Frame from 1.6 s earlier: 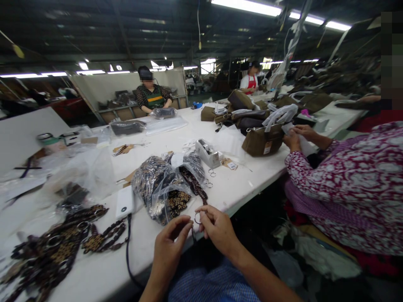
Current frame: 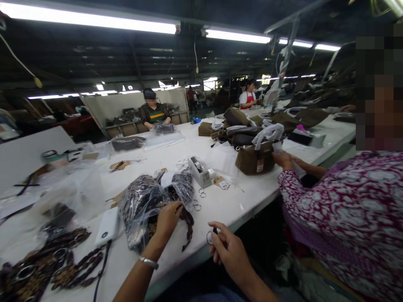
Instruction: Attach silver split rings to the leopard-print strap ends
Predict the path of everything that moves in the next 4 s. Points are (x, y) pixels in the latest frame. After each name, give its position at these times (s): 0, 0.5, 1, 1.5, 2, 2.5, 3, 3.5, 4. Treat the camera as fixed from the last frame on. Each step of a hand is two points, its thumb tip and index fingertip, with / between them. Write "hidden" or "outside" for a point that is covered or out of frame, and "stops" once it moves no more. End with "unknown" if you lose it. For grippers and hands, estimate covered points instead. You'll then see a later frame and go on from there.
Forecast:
silver split ring with leopard charm: (210, 237) (203, 227) (206, 242) (213, 242) (214, 241) (221, 245) (207, 230) (195, 235) (195, 223)
dark braided strap: (179, 211) (174, 229) hidden hidden hidden hidden (178, 269) (193, 255) (190, 253)
left hand: (183, 207)/(185, 206) (172, 214)/(176, 208) (182, 263)/(188, 266) (198, 273)/(206, 270) unknown
right hand: (211, 234)/(208, 226) (204, 224)/(201, 222) (207, 238)/(205, 236) (213, 237)/(211, 235) (216, 238)/(214, 237) (222, 241)/(220, 240) (211, 228)/(211, 223) (194, 232)/(194, 229) (194, 217)/(197, 222)

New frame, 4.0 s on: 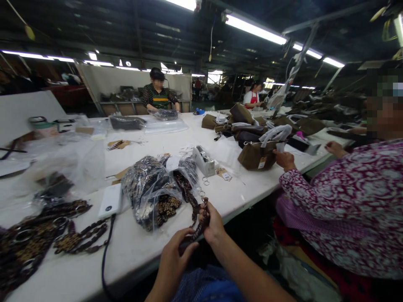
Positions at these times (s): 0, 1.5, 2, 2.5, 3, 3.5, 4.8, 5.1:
silver split ring with leopard charm: (204, 204) (183, 220) (167, 227) (77, 207) hidden hidden hidden hidden
dark braided strap: (199, 229) (180, 230) (169, 230) (69, 216) hidden hidden hidden hidden
silver split ring: hidden hidden hidden (202, 192) (202, 195) (205, 200) (192, 222) (187, 213)
leopard-print flower charm: hidden hidden hidden hidden (173, 204) (172, 206) (179, 209) (184, 207)
left hand: (196, 242)/(194, 232) (183, 222)/(180, 220) (162, 225)/(159, 223) (114, 202)/(109, 194) (181, 206)/(181, 203) (171, 196)/(174, 199) (177, 201)/(181, 201) (178, 211)/(184, 205)
right hand: (204, 199)/(205, 204) (182, 214)/(180, 217) (172, 232)/(165, 219) (203, 192)/(201, 188) (205, 194)/(202, 192) (211, 197)/(205, 198) (192, 215)/(188, 212) (188, 210)/(184, 212)

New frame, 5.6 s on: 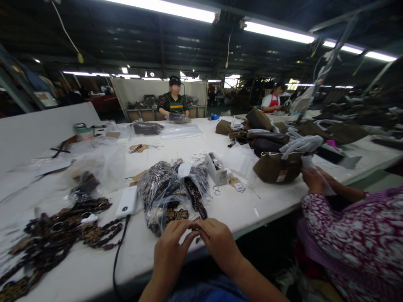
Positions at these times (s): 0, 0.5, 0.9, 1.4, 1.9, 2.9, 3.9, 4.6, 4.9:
silver split ring: (197, 237) hidden hidden hidden hidden (200, 233) (203, 227) (200, 237) (200, 241)
leopard-print flower charm: (195, 227) (196, 229) (196, 233) (198, 233) (199, 234) (200, 233) (199, 237) (204, 241) (205, 245)
left hand: (197, 232)/(196, 226) (197, 234)/(198, 232) (195, 233)/(196, 231) (196, 235)/(199, 229) (196, 238)/(199, 233) (198, 237)/(201, 234) (194, 237)/(194, 239) (193, 239)/(197, 241) (195, 242)/(199, 241)
right hand: (199, 229)/(192, 227) (202, 234)/(195, 232) (200, 233)/(195, 231) (203, 232)/(197, 230) (204, 236)/(196, 233) (205, 235)/(199, 233) (205, 222)/(205, 226) (205, 228)/(201, 236) (201, 241)/(198, 236)

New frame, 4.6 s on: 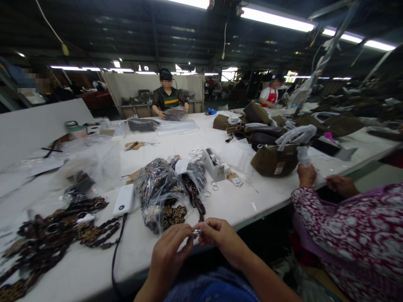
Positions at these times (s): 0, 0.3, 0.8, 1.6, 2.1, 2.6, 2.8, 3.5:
silver split ring: (196, 234) (197, 238) (201, 234) (206, 238) (211, 213) (217, 213) (222, 214) (214, 211)
leopard-print flower charm: (201, 238) (202, 242) (204, 247) hidden hidden (211, 211) (215, 212) (216, 220)
dark braided strap: hidden hidden hidden (202, 215) (202, 215) (198, 219) (198, 222) (205, 229)
left hand: (190, 237)/(194, 238) (192, 239)/(196, 238) (195, 239)/(196, 240) (201, 237)/(200, 241) (198, 199)/(198, 198) (196, 202)/(197, 195) (196, 204)/(196, 201) (208, 212)/(208, 212)
right hand: (201, 225)/(198, 233) (198, 238)/(195, 233) (201, 227)/(200, 233) (207, 231)/(206, 238) (212, 209)/(209, 214) (218, 208)/(215, 212) (224, 209)/(221, 212) (216, 207)/(214, 211)

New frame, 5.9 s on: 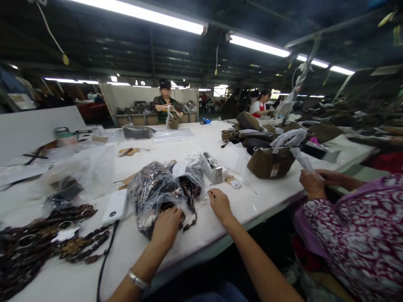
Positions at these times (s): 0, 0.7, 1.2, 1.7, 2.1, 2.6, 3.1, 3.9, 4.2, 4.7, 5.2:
silver split ring: (207, 197) (206, 198) (201, 240) (205, 246) (206, 235) (202, 235) (202, 236) (204, 239) (204, 239) (206, 236) (214, 218)
leopard-print flower charm: (177, 218) (185, 219) (197, 225) (197, 236) (196, 246) (196, 245) (199, 242) (205, 247) (205, 245) (208, 240) (222, 221)
dark braided strap: hidden hidden (193, 212) (193, 212) (193, 212) (193, 212) (193, 212) (193, 212) (193, 212) (193, 212) (203, 212)
left hand: (180, 219)/(184, 216) (186, 212)/(188, 209) (195, 222)/(198, 217) (191, 230)/(194, 229) (196, 238)/(199, 239) (199, 240)/(200, 243) (198, 241)/(202, 241) (198, 245)/(200, 247) (200, 245)/(200, 250) (203, 239)/(199, 243) (211, 204)/(209, 204)
right hand: (210, 194)/(206, 194) (204, 196)/(205, 193) (202, 238)/(196, 239) (205, 245)/(199, 246) (207, 230)/(207, 233) (201, 237)/(203, 241) (205, 235)/(202, 238) (204, 231)/(202, 234) (204, 235)/(200, 234) (208, 235)/(204, 233) (219, 213)/(215, 213)

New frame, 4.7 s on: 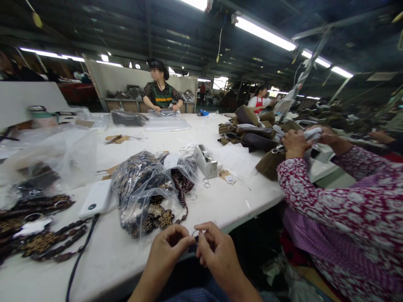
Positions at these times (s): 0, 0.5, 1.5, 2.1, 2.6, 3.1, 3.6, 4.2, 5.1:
silver split ring: (195, 234) (208, 214) (204, 203) (193, 217) (131, 204) hidden hidden hidden hidden
leopard-print flower charm: (198, 240) (214, 219) (205, 212) (190, 231) (153, 213) (30, 248) hidden hidden hidden
dark braided strap: (184, 206) (194, 208) (192, 223) (189, 235) (159, 231) hidden hidden hidden hidden
leopard-print flower charm: hidden hidden hidden hidden hidden (165, 220) (168, 220) (176, 221) (191, 221)
left hand: (192, 238)/(187, 243) (203, 201)/(201, 200) (196, 208)/(199, 210) (189, 222)/(190, 218) (124, 207)/(122, 195) (143, 196)/(145, 187) (169, 220)/(173, 215) (178, 213)/(182, 209) (186, 214)/(189, 208)
right hand: (198, 235)/(193, 232) (211, 211)/(206, 210) (208, 201)/(204, 200) (195, 221)/(195, 215) (182, 228)/(180, 209) (198, 196)/(195, 194) (195, 197)/(195, 193) (193, 199)/(194, 192) (196, 223)/(193, 228)

